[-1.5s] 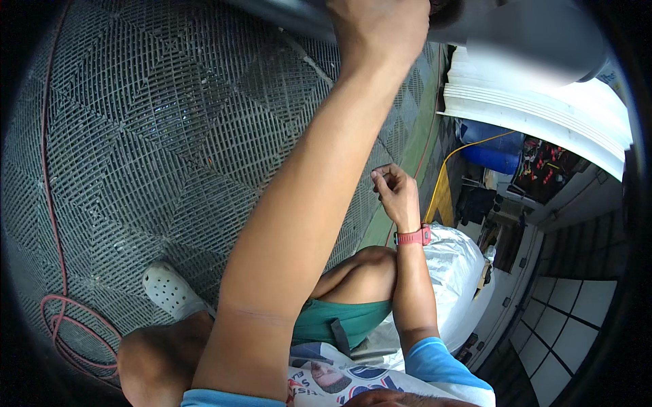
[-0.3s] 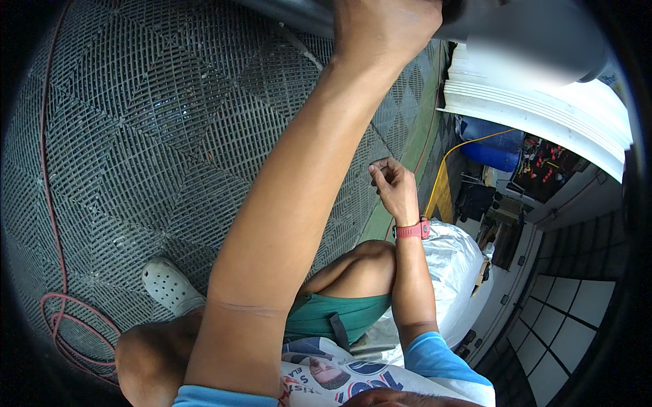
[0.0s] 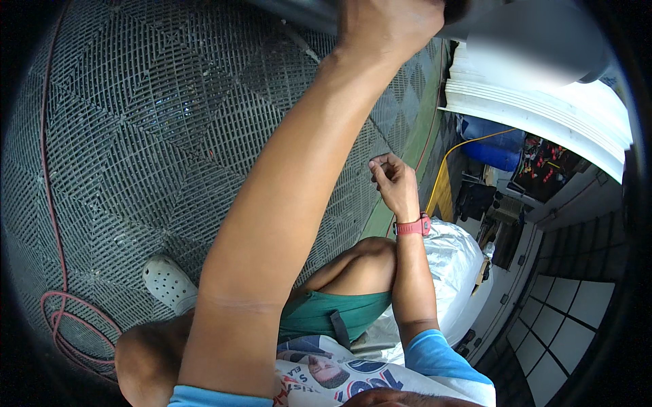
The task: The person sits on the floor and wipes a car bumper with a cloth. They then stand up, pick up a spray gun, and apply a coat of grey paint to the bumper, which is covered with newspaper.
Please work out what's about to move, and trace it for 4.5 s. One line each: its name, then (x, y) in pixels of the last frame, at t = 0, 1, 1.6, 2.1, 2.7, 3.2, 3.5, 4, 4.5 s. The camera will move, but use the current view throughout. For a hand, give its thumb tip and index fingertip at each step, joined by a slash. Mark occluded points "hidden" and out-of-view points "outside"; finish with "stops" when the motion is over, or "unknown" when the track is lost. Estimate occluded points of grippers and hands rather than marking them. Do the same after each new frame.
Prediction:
left hand: outside (420, 1)/outside outside outside outside (408, 1)/outside outside outside outside

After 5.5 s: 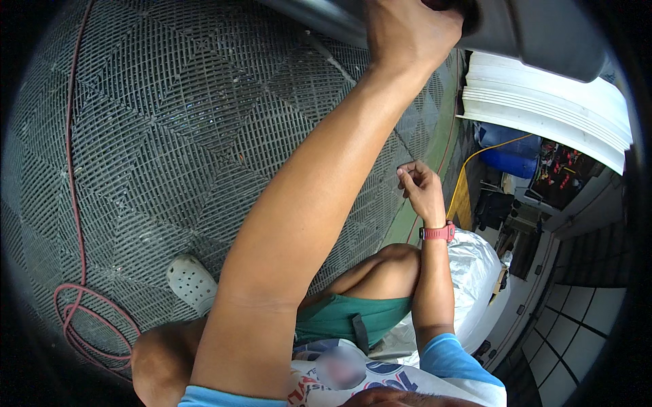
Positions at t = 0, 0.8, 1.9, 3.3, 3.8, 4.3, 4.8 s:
left hand: outside outside (451, 5)/outside (436, 16)/outside (433, 11)/outside (399, 5)/outside (379, 2)/outside

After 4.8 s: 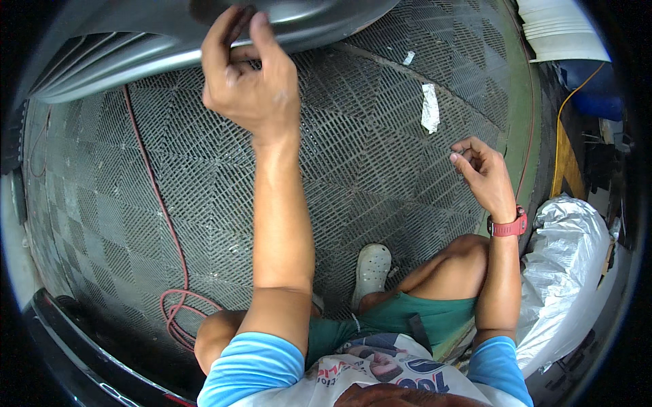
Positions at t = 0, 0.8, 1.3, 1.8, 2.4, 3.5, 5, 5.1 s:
left hand: (264, 20)/(225, 7) (278, 6)/outside (237, 37)/outside (234, 27)/outside (256, 4)/outside outside (257, 6)/outside (263, 10)/outside
right hand: (455, 158)/(458, 153) (451, 166)/(454, 154) (319, 52)/(308, 6) (311, 27)/outside (302, 13)/outside outside (312, 57)/(315, 7) (312, 70)/(316, 17)

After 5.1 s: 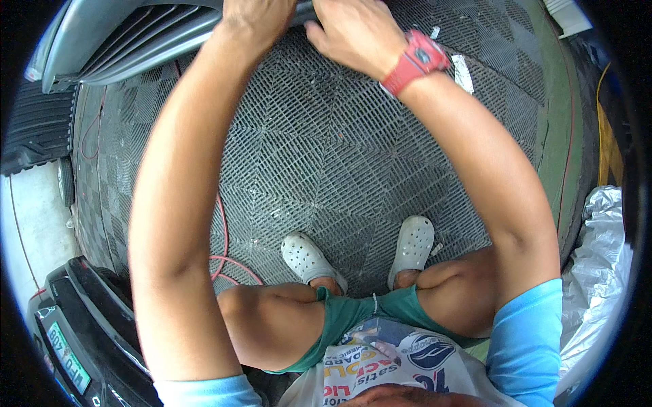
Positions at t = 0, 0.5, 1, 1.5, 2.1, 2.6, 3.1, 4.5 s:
right hand: (320, 20)/outside (372, 234)/(359, 179) (377, 167)/(371, 124) (372, 164)/(365, 126) (381, 163)/(374, 123) (373, 164)/(365, 126) (377, 157)/(372, 120) (389, 165)/(380, 129)

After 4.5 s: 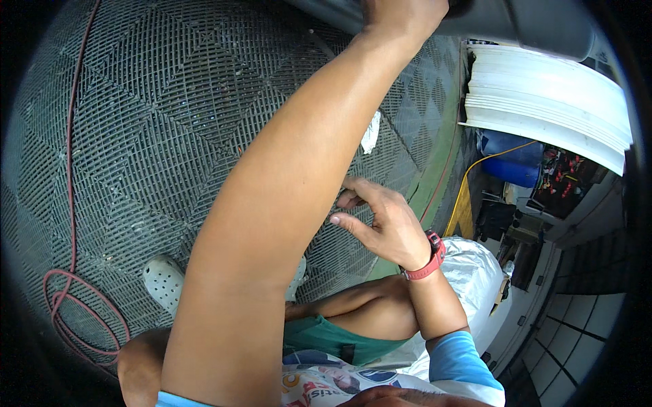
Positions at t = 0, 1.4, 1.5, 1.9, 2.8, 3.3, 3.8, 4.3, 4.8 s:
right hand: (336, 221)/(335, 179) (332, 211)/(330, 171) (332, 211)/(331, 171) (334, 213)/(333, 172) (333, 213)/(332, 174) (332, 212)/(331, 171) (325, 210)/(324, 169) stops

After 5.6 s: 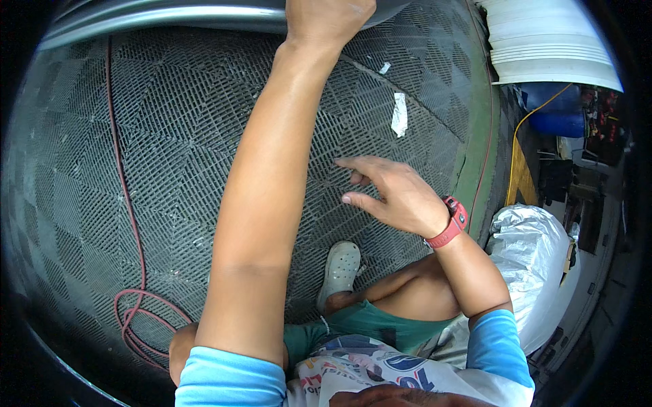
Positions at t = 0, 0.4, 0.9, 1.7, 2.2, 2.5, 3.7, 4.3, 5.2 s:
left hand: outside outside (343, 9)/outside (309, 2)/outside outside outside (318, 6)/outside outside outside
right hand: (350, 199)/(343, 161) (347, 205)/(339, 164) (356, 209)/(347, 168) (358, 48)/(362, 5) (368, 8)/outside (368, 18)/outside (364, 270)/(350, 221) (362, 259)/(348, 210) (351, 240)/(339, 193)

